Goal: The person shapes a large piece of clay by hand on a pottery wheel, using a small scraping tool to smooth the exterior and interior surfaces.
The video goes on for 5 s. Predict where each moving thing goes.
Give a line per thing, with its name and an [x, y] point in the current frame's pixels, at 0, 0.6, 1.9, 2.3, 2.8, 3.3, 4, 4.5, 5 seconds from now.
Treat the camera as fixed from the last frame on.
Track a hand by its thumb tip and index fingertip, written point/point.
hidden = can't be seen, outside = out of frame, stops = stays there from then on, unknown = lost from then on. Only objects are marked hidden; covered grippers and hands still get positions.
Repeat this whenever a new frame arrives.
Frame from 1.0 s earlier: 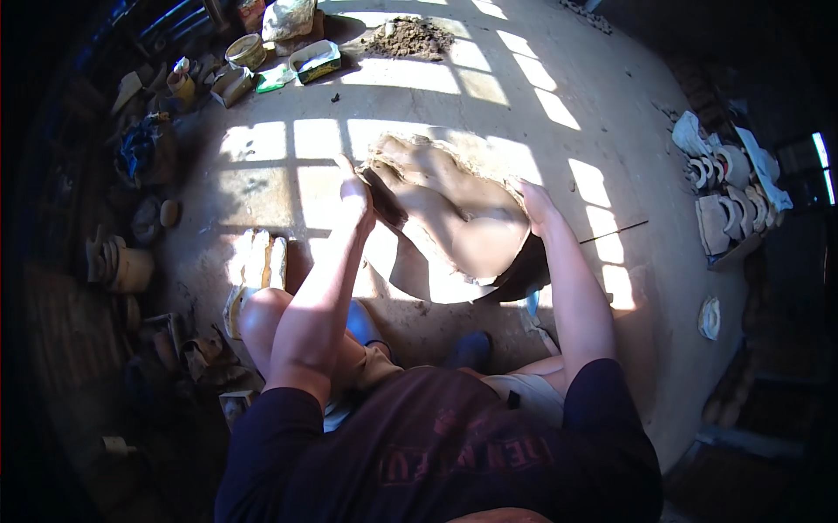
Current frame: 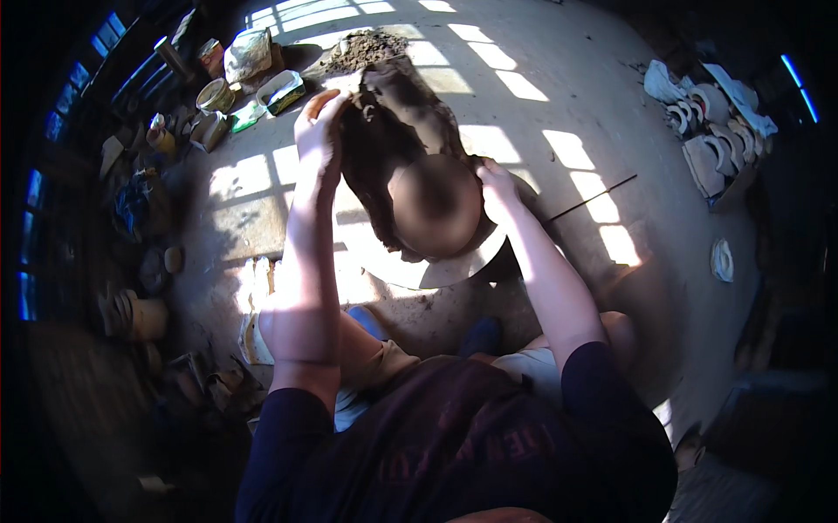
large brown molded clay piece: [411, 160] [397, 169] [401, 158] [401, 166] [418, 167] [420, 168] [420, 158] [423, 161] [435, 178]
left hand: [342, 96]/[345, 92] [318, 110]/[309, 94] [325, 108]/[322, 105] [324, 118]/[324, 114] [342, 115]/[342, 111] [346, 115]/[346, 111] [348, 107]/[348, 103] [351, 117]/[346, 107] [390, 150]/[375, 104]
right hand: [474, 167]/[463, 157] [471, 194]/[434, 187] [471, 194]/[438, 187] [480, 198]/[443, 186] [492, 203]/[458, 187] [498, 208]/[461, 193] [488, 202]/[458, 186] [492, 208]/[460, 192] [498, 212]/[472, 195]

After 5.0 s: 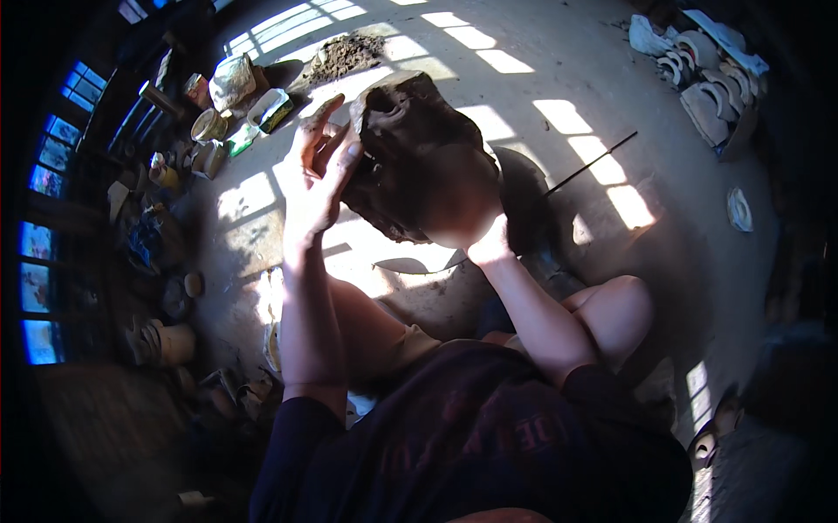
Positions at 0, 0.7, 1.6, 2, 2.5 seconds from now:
large brown molded clay piece: [419, 162] [416, 174] [432, 186] [433, 186] [442, 177]
left hand: [358, 144]/[340, 104] [429, 109]/[410, 98] [461, 123]/[440, 116] [459, 117]/[435, 107] [456, 105]/[433, 96]
right hand: [494, 187]/[466, 174] [494, 179]/[466, 166] [495, 186]/[465, 178] [502, 196]/[476, 185] [522, 167]/[513, 162]

